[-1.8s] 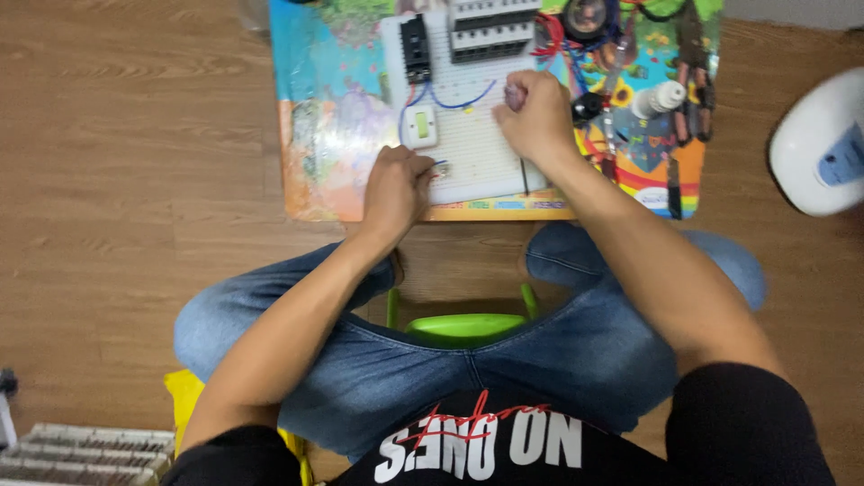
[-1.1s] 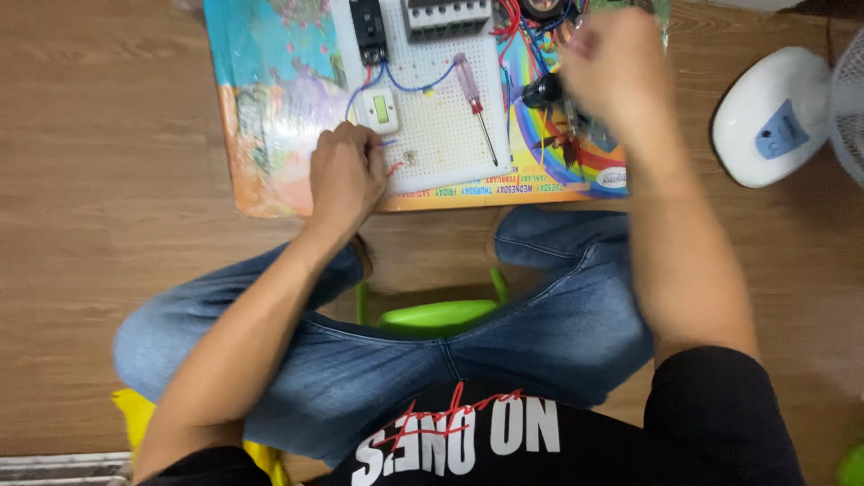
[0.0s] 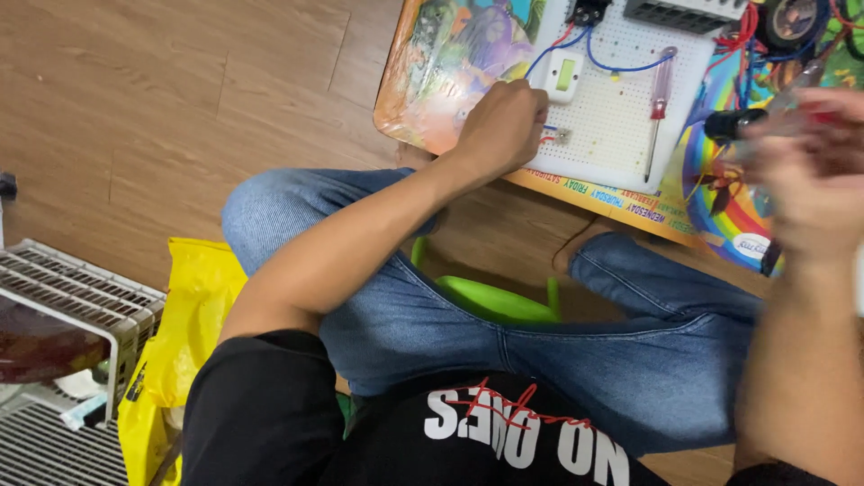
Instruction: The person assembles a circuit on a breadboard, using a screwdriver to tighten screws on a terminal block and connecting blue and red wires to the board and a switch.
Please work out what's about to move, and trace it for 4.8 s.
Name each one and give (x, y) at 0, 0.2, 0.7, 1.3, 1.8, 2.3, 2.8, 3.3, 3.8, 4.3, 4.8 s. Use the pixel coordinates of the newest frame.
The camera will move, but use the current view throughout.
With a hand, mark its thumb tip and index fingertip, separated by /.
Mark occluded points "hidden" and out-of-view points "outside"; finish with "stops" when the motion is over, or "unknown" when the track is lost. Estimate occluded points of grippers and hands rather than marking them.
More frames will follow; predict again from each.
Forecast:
clear tester screwdriver with red cap: (783, 121) (654, 120) (622, 119) (611, 129) (609, 130) (605, 123) (608, 118) (606, 120) (604, 119) (600, 128) (607, 122)
right hand: (772, 133)/(806, 101) (664, 112)/(690, 99) (625, 114)/(647, 103) (616, 127)/(631, 114) (613, 129)/(628, 115) (602, 122)/(630, 91) (617, 115)/(635, 86) (617, 111)/(637, 92) (622, 113)/(632, 89) (603, 125)/(622, 102) (632, 115)/(630, 95)

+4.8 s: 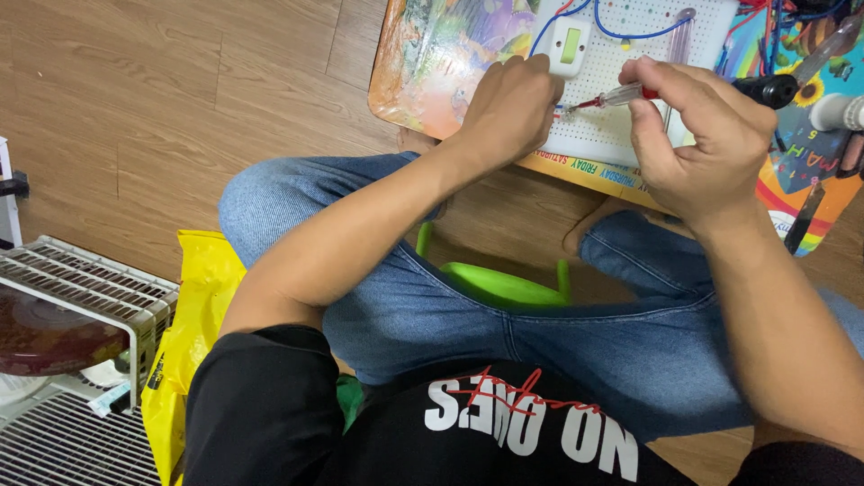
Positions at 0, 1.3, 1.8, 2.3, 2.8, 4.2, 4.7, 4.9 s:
clear tester screwdriver with red cap: (614, 97) (602, 105) (606, 102) (604, 106) (602, 106) (591, 113) stops
right hand: (642, 88)/(639, 66) (614, 96)/(612, 76) (610, 94)/(610, 74) (604, 101)/(617, 76) (605, 96)/(618, 69) (606, 104)/(588, 96) (608, 98)/(603, 90) (607, 106)/(600, 84)

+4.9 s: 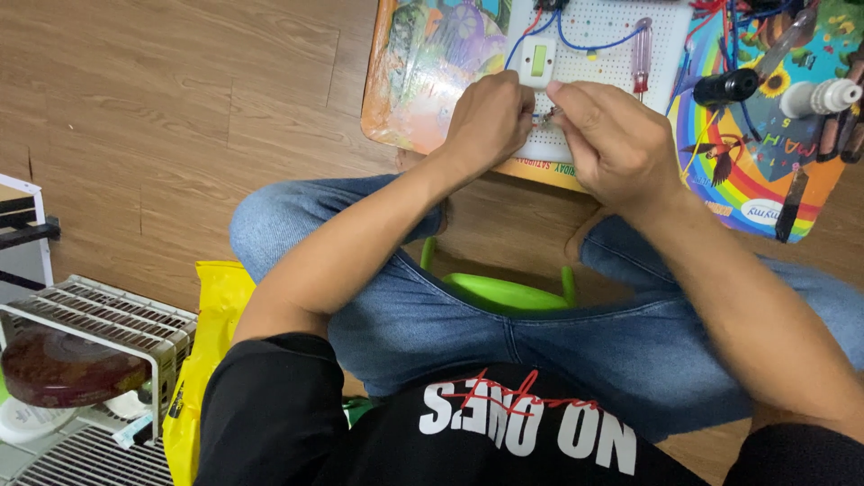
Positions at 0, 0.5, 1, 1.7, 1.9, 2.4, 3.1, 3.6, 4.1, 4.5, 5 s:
clear tester screwdriver with red cap: (555, 113) (554, 119) (559, 115) (564, 113) (567, 116) (569, 111) (590, 98) (570, 127) stops
blue wire: (509, 61) (509, 62) (509, 63) (510, 61) (510, 63) (510, 63) (514, 79) stops
left hand: (519, 112)/(515, 123) (520, 113)/(515, 124) (519, 114)/(517, 120) (524, 113)/(518, 119) (521, 113)/(518, 121) (521, 112)/(519, 122) (510, 87)/(524, 94) (498, 107)/(495, 115) (519, 100)/(516, 84) (529, 102)/(525, 67) (526, 107)/(527, 72)
right hand: (568, 106)/(555, 87) (580, 107)/(551, 107) (578, 104)/(564, 98) (582, 106)/(569, 95) (580, 113)/(569, 98) (571, 109)/(570, 101) (597, 100)/(601, 73) (552, 128)/(559, 117) (550, 124)/(557, 119) (560, 130)/(561, 119) (560, 133)/(560, 121)

